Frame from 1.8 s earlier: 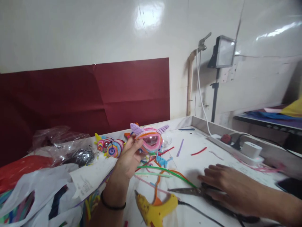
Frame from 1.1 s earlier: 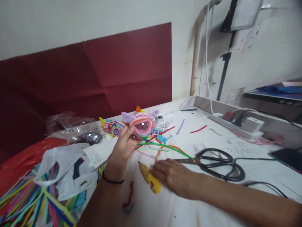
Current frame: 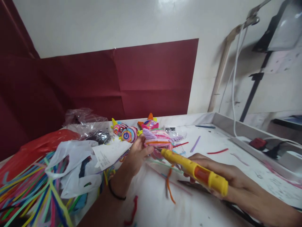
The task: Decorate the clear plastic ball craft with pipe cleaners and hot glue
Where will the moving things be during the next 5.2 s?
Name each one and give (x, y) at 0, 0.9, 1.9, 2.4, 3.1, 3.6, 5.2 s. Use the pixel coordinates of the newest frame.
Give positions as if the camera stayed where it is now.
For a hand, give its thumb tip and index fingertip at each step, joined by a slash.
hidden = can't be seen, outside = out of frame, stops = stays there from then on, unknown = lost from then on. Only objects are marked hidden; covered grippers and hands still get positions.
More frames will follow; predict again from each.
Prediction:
yellow hot glue gun: (194, 170) (191, 165) (188, 171) (188, 172) (188, 170) (189, 171) hidden
left hand: (156, 146)/(153, 135) (157, 149)/(156, 136) (157, 149)/(156, 137) (157, 149)/(156, 136) (156, 148)/(156, 137) (158, 148)/(156, 137) (151, 143)/(148, 129)
right hand: (207, 190)/(180, 165) (204, 181)/(184, 170) (194, 179)/(182, 176) (198, 182)/(185, 176) (193, 178)/(183, 172) (196, 177)/(183, 171) unknown

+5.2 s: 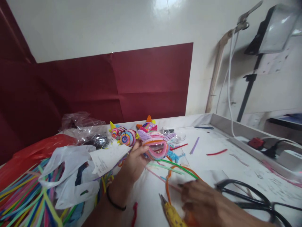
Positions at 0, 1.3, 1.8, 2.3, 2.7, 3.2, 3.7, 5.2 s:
left hand: (149, 146)/(146, 132) (155, 149)/(152, 135) (150, 146)/(148, 133) (147, 144)/(148, 137) (149, 144)/(151, 136) (149, 146)/(151, 137) (151, 146)/(151, 134) (154, 148)/(151, 134)

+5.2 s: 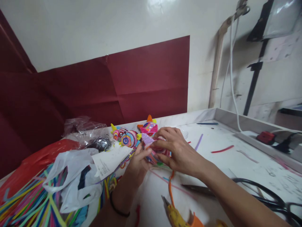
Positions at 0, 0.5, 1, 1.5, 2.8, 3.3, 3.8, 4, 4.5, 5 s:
pink pipe-cleaner ball craft with purple wings: (155, 149) (154, 150) (154, 150) (154, 150) (155, 149) (155, 150) (151, 145) (148, 142) stops
left hand: (153, 149)/(150, 135) (154, 149)/(152, 136) (153, 149)/(152, 137) (154, 149)/(152, 137) (154, 150)/(153, 138) (154, 150)/(154, 144) (143, 144)/(145, 135) (141, 143)/(141, 134) (139, 143)/(140, 132) (142, 146)/(141, 134)
right hand: (156, 154)/(151, 150) (156, 154)/(152, 151) (157, 153)/(154, 152) (158, 154)/(154, 152) (158, 154)/(153, 151) (157, 155)/(151, 150) (162, 138)/(160, 131) (164, 134)/(163, 131) (153, 141)/(159, 140) (152, 143)/(160, 143)

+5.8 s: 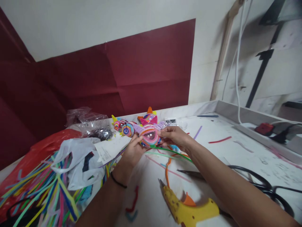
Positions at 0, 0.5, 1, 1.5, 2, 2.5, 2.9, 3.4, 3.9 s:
pink pipe-cleaner ball craft with purple wings: (151, 136) (151, 134) (155, 127) stops
left hand: (145, 135)/(144, 125) (145, 133)/(150, 129) (149, 126)/(151, 124) (148, 127)/(151, 124) (148, 127)/(149, 123) (149, 126)/(149, 123) stops
right hand: (154, 134)/(161, 134) (156, 131)/(164, 134) (162, 125)/(166, 128) (162, 125)/(166, 128) (162, 125)/(169, 128) stops

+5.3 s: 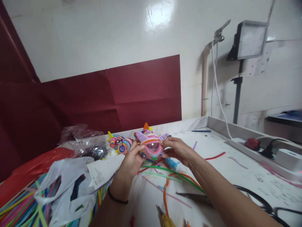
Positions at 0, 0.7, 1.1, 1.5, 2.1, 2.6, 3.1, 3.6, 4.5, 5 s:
pink pipe-cleaner ball craft with purple wings: (152, 146) (152, 146) (152, 147) (153, 146) (153, 146) (152, 146) (145, 142) (143, 140) (147, 142) (152, 145)
left hand: (146, 146)/(143, 139) (145, 147)/(143, 139) (145, 147)/(143, 138) (147, 145)/(145, 136) (147, 146)/(145, 137) (147, 146)/(144, 139) (138, 142)/(138, 136) (136, 141)/(137, 133) (140, 142)/(140, 134) (145, 145)/(143, 135)
right hand: (158, 142)/(164, 145) (156, 144)/(166, 145) (156, 144)/(164, 144) (157, 144)/(164, 144) (157, 143)/(164, 144) (156, 143)/(164, 145) (158, 142)/(164, 144) (183, 223)/(167, 216) unknown

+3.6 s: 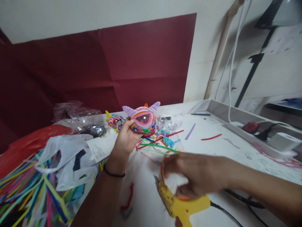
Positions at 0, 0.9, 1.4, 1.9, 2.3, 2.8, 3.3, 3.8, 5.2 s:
pink pipe-cleaner ball craft with purple wings: (143, 120) (147, 121) (153, 124) (157, 125) (157, 125) (158, 124) stops
yellow hot glue gun: (179, 204) hidden hidden (208, 151) (197, 136) (191, 133) (190, 132) (189, 133) (188, 124)
left hand: (135, 120)/(137, 112) (140, 121)/(140, 113) (145, 124)/(143, 115) (151, 128)/(146, 116) (152, 128)/(147, 120) (152, 128)/(150, 119) (152, 128)/(150, 119) (153, 129)/(149, 120) (155, 130)/(151, 120)

